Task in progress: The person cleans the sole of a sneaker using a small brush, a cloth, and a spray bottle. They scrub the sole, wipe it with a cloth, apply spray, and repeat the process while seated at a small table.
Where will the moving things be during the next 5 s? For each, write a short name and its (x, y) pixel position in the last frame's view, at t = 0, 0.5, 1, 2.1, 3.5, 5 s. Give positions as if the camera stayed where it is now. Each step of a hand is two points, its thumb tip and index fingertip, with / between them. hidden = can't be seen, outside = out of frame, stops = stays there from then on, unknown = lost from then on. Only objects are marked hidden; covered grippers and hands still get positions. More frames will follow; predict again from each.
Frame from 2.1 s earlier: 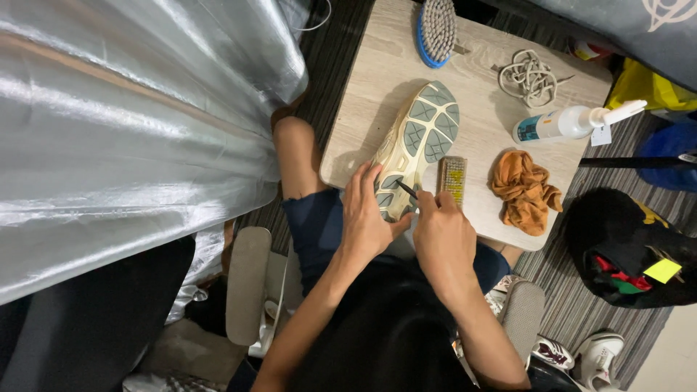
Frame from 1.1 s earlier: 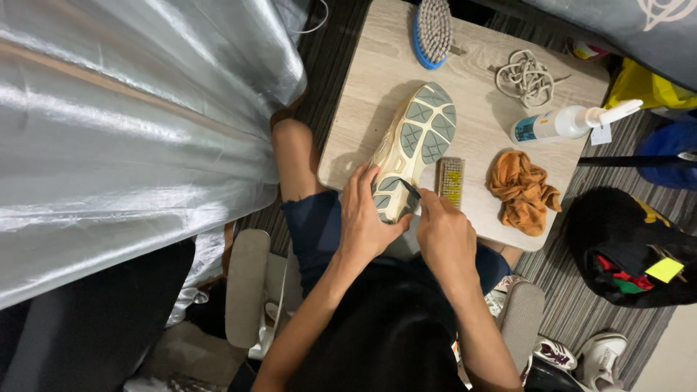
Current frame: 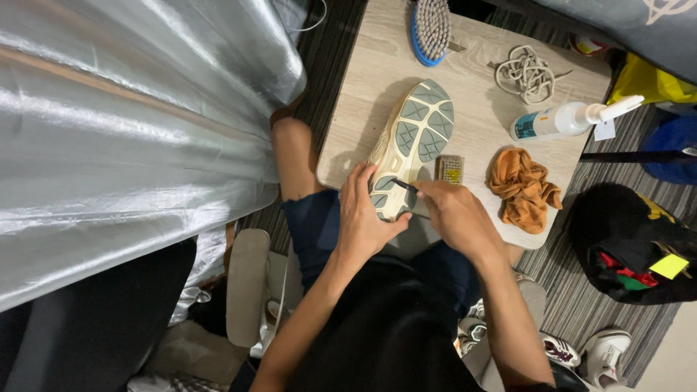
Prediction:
black pen-like pick tool: (414, 189) (416, 174) (416, 174) (415, 181) (419, 205) (440, 194)
left hand: (407, 219)/(374, 164) (407, 217)/(375, 164) (407, 216)/(375, 163) (408, 217)/(374, 163) (361, 190)/(362, 199) (410, 222)/(376, 167)
right hand: (420, 194)/(411, 190) (442, 179)/(423, 181) (438, 180)/(424, 181) (417, 183)/(415, 195) (427, 201)/(408, 198) (429, 181)/(427, 192)

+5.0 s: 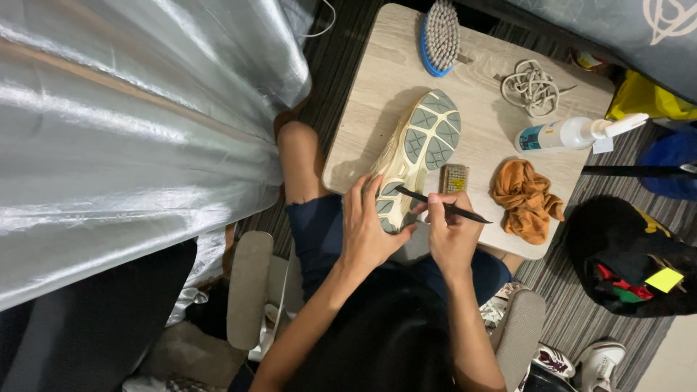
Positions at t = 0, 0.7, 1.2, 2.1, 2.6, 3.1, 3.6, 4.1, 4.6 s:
cream sneaker with grey tread: (416, 157) (418, 159) (418, 158) (416, 159) (415, 158) (415, 158) (414, 159) (412, 158) (391, 148)
black pen-like pick tool: (443, 205) (445, 176) (448, 170) (402, 213) (405, 213) (417, 206) (403, 212) (433, 199) (491, 178)
left hand: (411, 231)/(379, 175) (411, 231)/(381, 176) (412, 231)/(381, 175) (408, 228)/(378, 179) (409, 226)/(379, 179) (410, 226)/(377, 176) (411, 224)/(376, 177) (414, 230)/(376, 172) (379, 191)/(341, 153)
right hand: (432, 191)/(429, 202) (431, 171)/(432, 189) (436, 165)/(435, 184) (403, 223)/(411, 232) (407, 216)/(417, 239) (418, 212)/(429, 225) (407, 220)/(415, 235) (435, 205)/(437, 209) (494, 196)/(501, 179)

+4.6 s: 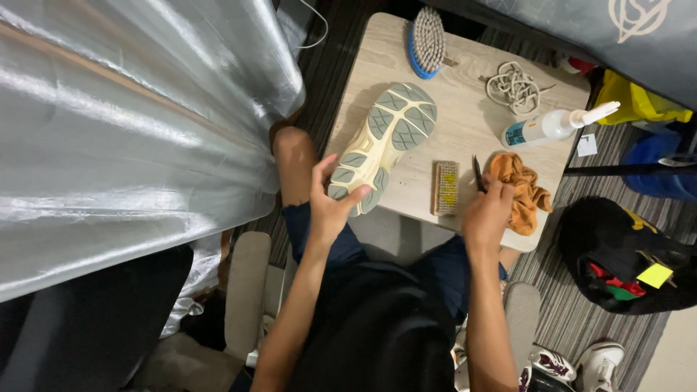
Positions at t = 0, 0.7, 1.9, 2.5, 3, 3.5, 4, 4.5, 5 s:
cream sneaker with grey tread: (382, 147) (298, 129) (314, 136) (372, 151) (398, 150) (401, 147) (403, 152) stops
black pen-like pick tool: (479, 180) (478, 200) stops
white spray bottle with blue label: (550, 126) (550, 126) (550, 126) (550, 126) (550, 126) (549, 166) (446, 240) (438, 238) (423, 241)
left hand: (372, 188)/(335, 154) (264, 185)/(260, 171) (279, 194)/(273, 177) (344, 181)/(330, 170) (379, 181)/(356, 162) (412, 208)/(358, 160) (408, 216)/(359, 161) (405, 215)/(362, 170) (403, 216)/(365, 173)
right hand: (483, 194)/(488, 177) (380, 181)/(414, 160) (442, 198)/(443, 191) (583, 241)/(601, 234) (528, 162)/(624, 144) (533, 154)/(606, 131) (433, 231)/(443, 190) (415, 227)/(415, 196) (400, 227)/(398, 210)

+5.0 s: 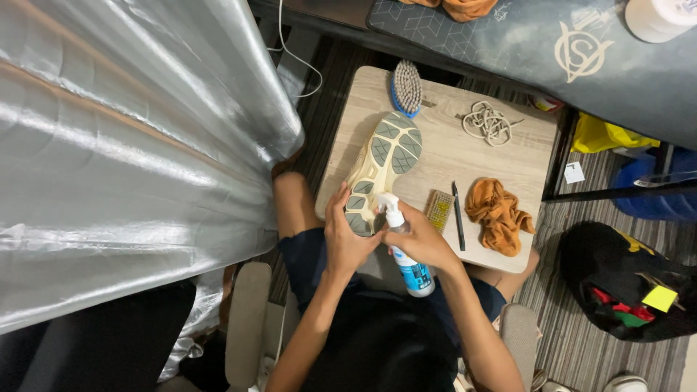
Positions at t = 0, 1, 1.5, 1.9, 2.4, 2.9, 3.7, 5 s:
white spray bottle with blue label: (406, 250) (432, 226) (502, 161) stops
small wooden brush with yellow bristles: (438, 212) (438, 212) (438, 212) (438, 212) (434, 209) (355, 207) (391, 192) (387, 192)
right hand: (382, 235)/(379, 220) (413, 213)/(428, 186) (478, 147)/(532, 134) (479, 179)/(527, 174) (429, 223)/(462, 207) (343, 214)/(352, 196) (377, 192)/(389, 176) (371, 192)/(384, 180)

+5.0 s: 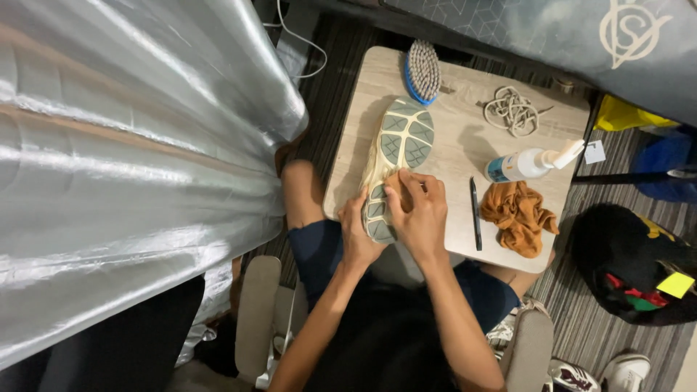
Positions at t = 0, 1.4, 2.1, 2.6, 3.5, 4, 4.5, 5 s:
small wooden brush with yellow bristles: (400, 191) (410, 210) (380, 229) (378, 228) (385, 243) (380, 239) (395, 209) (377, 227)
left hand: (392, 229)/(365, 190) (392, 226)/(361, 189) (392, 226)/(362, 190) (392, 225)/(362, 190) (387, 219)/(361, 185) (387, 216)/(358, 186) stops
right hand: (383, 193)/(397, 180) (394, 216)/(406, 202) (371, 232)/(378, 215) (366, 236)/(373, 226) (375, 247)/(379, 231) (372, 240)/(378, 225) (383, 206)/(394, 191) (367, 222)/(379, 211)

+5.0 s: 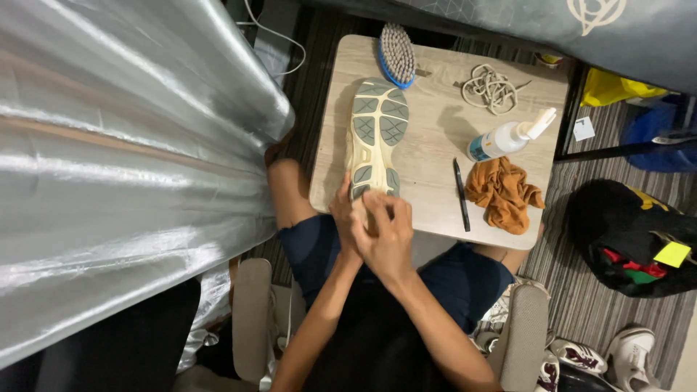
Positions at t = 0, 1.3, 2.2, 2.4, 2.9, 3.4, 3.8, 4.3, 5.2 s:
cream sneaker with grey tread: (376, 148) (371, 152) (371, 155) (368, 153) (363, 150) stops
small wooden brush with yellow bristles: (368, 213) (384, 226) (381, 199) (397, 204) (401, 225) (388, 229) stops
left hand: (376, 201)/(346, 176) (376, 209)/(343, 176) (375, 207)/(344, 178) (376, 206)/(341, 176) (378, 212)/(341, 176) (389, 210)/(347, 175) (379, 210)/(342, 174) (377, 213)/(343, 175) (386, 208)/(344, 176)
right hand: (357, 210)/(368, 197) (372, 229)/(381, 212) (369, 206)/(373, 189) (391, 205)/(400, 186) (391, 224)/(404, 201) (377, 233)/(388, 210) (377, 229)/(388, 207) (382, 230)/(389, 208) (382, 225)/(392, 205)

